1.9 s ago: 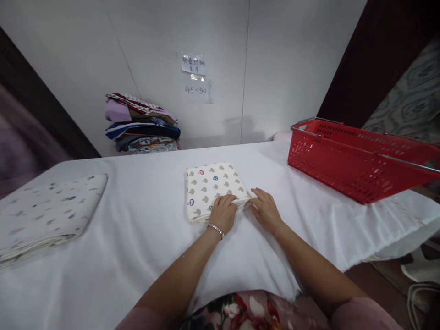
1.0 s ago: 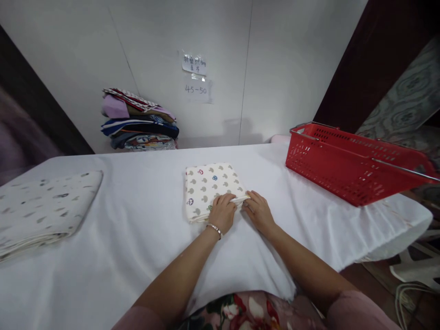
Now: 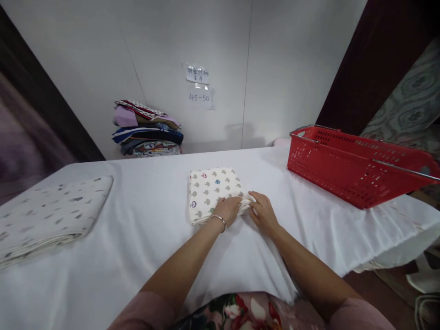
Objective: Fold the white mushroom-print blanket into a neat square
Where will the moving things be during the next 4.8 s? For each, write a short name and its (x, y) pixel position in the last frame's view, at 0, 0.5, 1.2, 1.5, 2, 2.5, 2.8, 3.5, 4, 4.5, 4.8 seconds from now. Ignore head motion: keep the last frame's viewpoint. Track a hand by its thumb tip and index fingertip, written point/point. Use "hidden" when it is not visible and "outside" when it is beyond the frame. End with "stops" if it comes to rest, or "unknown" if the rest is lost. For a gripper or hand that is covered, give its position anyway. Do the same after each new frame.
left hand: (239, 204)/(244, 201) (245, 208)/(247, 198) (244, 206)/(248, 203) (240, 208)/(244, 204) (202, 216)/(211, 203) (204, 215)/(210, 217) (215, 218)/(215, 217) (217, 219)/(218, 221) (217, 222)/(219, 224) (215, 216)/(221, 212) (216, 220)/(223, 216)
right hand: (250, 208)/(247, 205) (253, 207)/(250, 206) (253, 208)/(250, 200) (253, 208)/(248, 201) (253, 209)/(248, 202) (252, 207)/(248, 203) (252, 207)/(248, 202) (254, 207)/(249, 201) (245, 213)/(236, 206) (242, 210)/(235, 209) (242, 213)/(235, 211)

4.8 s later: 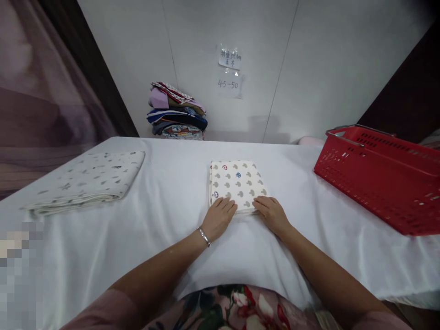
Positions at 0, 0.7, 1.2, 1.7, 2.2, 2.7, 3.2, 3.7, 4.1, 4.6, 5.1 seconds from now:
left hand: (231, 209)/(239, 206) (238, 212)/(240, 202) (235, 213)/(243, 204) (230, 209)/(232, 206) (219, 181)/(214, 186) (214, 183)/(211, 187) (215, 183)/(212, 187) (215, 183)/(211, 185) (216, 183)/(212, 185) (214, 183)/(214, 179) (213, 184)/(213, 183)
right hand: (258, 207)/(251, 204) (255, 209)/(247, 202) (257, 210)/(248, 205) (242, 218)/(238, 201) (247, 184)/(251, 175) (243, 181)/(244, 172) (209, 162)/(212, 166) (207, 156)/(217, 166) (205, 158)/(214, 167) (204, 161)/(211, 165) (203, 163)/(208, 163)

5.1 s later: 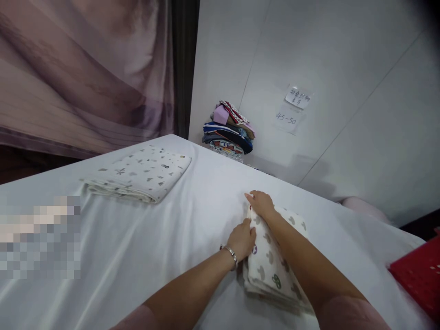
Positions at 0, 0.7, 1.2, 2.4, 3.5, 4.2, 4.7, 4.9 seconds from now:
white mushroom-print blanket: (275, 252) (280, 246) (285, 250) (287, 249) (285, 247) (285, 246) (282, 245) (277, 244)
left hand: (253, 228)/(252, 225) (251, 229)/(250, 224) (252, 227)/(250, 223) (262, 210)/(253, 204) (256, 201)/(254, 197) (271, 212)/(267, 202) (266, 209)/(263, 202) (266, 209)/(264, 202)
right hand: (247, 194)/(249, 196) (246, 214)/(244, 207) (256, 267)/(257, 237) (242, 294)/(240, 264) (245, 296)/(240, 264) (244, 296)/(240, 263) (245, 303)/(242, 265) (303, 257)/(299, 236)

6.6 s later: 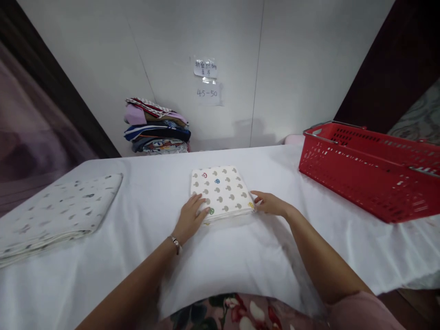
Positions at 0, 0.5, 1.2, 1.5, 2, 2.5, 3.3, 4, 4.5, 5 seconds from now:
left hand: (208, 209)/(207, 200) (210, 218)/(208, 202) (210, 221)/(209, 203) (210, 221)/(209, 202) (209, 222)/(208, 205) (208, 221)/(209, 211) (207, 219)/(210, 214) (208, 219)/(210, 214) (211, 219)/(215, 215) (210, 218)/(213, 219)
right hand: (256, 210)/(248, 195) (251, 214)/(247, 197) (251, 213)/(249, 196) (251, 213)/(247, 196) (254, 213)/(249, 199) (252, 210)/(250, 201) (253, 208)/(246, 204) (251, 210)/(244, 207) (247, 212)/(240, 210) (244, 217)/(239, 212)

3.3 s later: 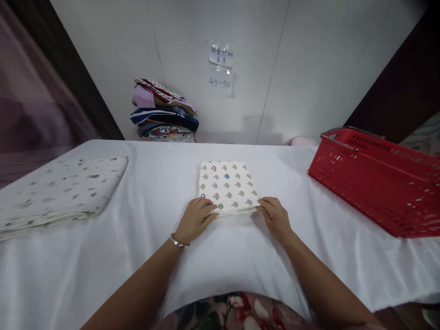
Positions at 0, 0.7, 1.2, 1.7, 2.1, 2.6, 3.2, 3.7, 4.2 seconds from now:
left hand: (215, 213)/(219, 208) (216, 214)/(218, 208) (219, 214)/(223, 210) (218, 213)/(221, 213) (218, 217)/(221, 212) (209, 208)/(213, 213) (216, 222)/(225, 214) (216, 220)/(226, 215) (221, 221)/(228, 210)
right hand: (263, 207)/(256, 202) (260, 209)/(253, 205) (256, 210)/(249, 207) (253, 215)/(247, 209) (253, 214)/(248, 210) (260, 209)/(252, 203) (250, 212)/(243, 207) (242, 217)/(234, 211) (252, 209)/(247, 207)

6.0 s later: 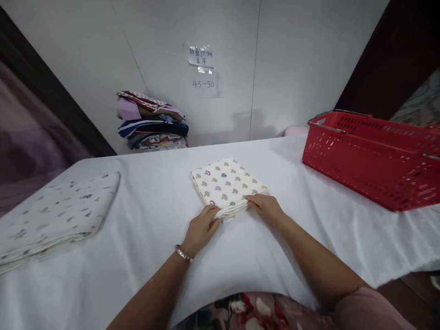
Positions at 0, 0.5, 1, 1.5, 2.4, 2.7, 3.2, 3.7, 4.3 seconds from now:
white mushroom-print blanket: (228, 185) (228, 185) (228, 186) (228, 185) (227, 187) (226, 189) (230, 191) (225, 193) (233, 189)
left hand: (218, 219)/(222, 211) (218, 221)/(223, 212) (219, 220)/(222, 212) (218, 222)/(223, 213) (217, 223)/(224, 214) (218, 226)/(224, 218) (220, 229)/(226, 222) (210, 215)/(215, 208) (199, 178)/(198, 174)
right hand: (251, 202)/(245, 199) (253, 203)/(247, 203) (252, 201)/(248, 199) (250, 205)/(244, 200) (253, 199)/(249, 198) (258, 190)/(256, 189) (256, 186)/(258, 179) (230, 190)/(228, 180) (215, 222)/(208, 205)

